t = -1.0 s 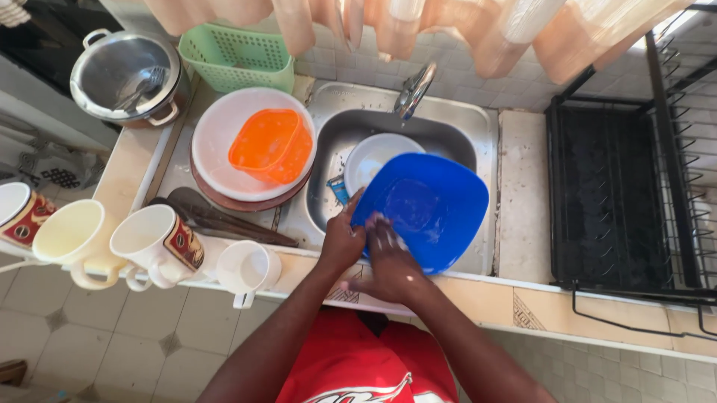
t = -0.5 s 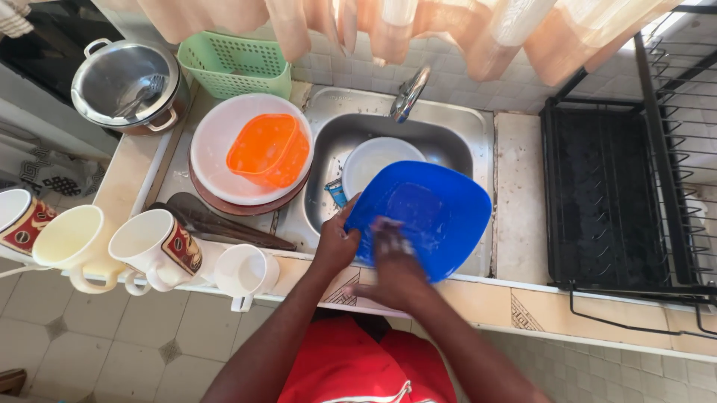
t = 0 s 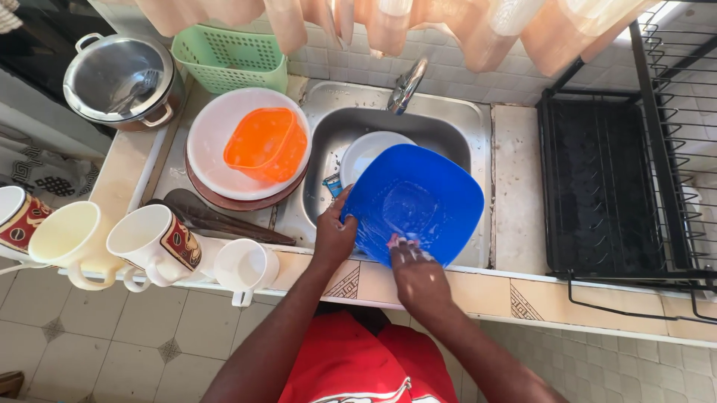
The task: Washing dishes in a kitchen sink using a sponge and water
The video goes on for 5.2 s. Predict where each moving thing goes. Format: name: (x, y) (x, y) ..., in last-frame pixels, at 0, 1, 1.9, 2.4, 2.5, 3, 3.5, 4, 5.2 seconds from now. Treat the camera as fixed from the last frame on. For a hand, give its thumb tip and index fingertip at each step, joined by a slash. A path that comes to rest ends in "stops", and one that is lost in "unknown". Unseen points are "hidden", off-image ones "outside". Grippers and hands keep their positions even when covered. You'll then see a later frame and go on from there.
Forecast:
small pink sponge: (399, 241) (413, 222) (383, 226) (369, 235) (366, 233) (391, 241) (379, 241) hidden hidden
left hand: (353, 219)/(357, 188) (355, 224)/(352, 186) (354, 227)/(351, 186) (361, 228)/(364, 215) (365, 227)/(370, 219) (363, 224)/(360, 198) (361, 234)/(361, 205) (370, 225)/(373, 213) (380, 225)/(361, 187)
right hand: (403, 268)/(396, 252) (381, 286)/(407, 225) (361, 281)/(377, 227) (365, 264)/(362, 236) (363, 267)/(359, 236) (378, 287)/(388, 250) (382, 268)/(379, 247) (360, 255)/(355, 238) (377, 257)/(369, 245)

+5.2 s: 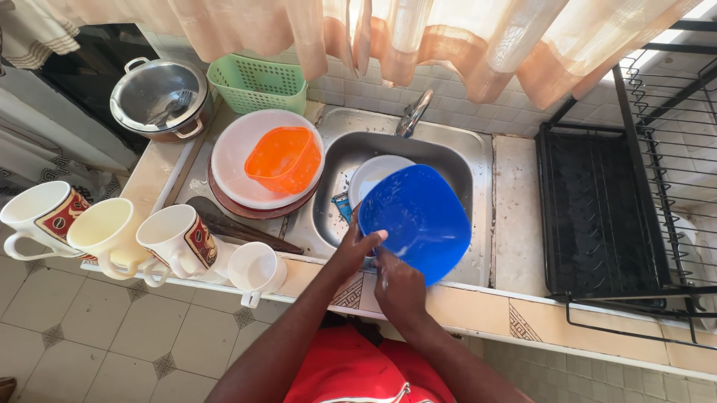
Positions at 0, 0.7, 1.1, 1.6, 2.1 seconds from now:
blue plastic bowl: (414, 222) (400, 205) (390, 200) stops
small pink sponge: hidden (392, 225) (361, 233) (355, 224) (376, 239)
left hand: (384, 231)/(367, 198) (346, 203)/(367, 198) (327, 202)/(352, 197) (328, 198)/(349, 213) (323, 206)/(347, 199)
right hand: (379, 264)/(372, 252) (361, 260)/(386, 227) (336, 296)/(357, 240) (351, 279)/(353, 233) (379, 271)/(374, 248)

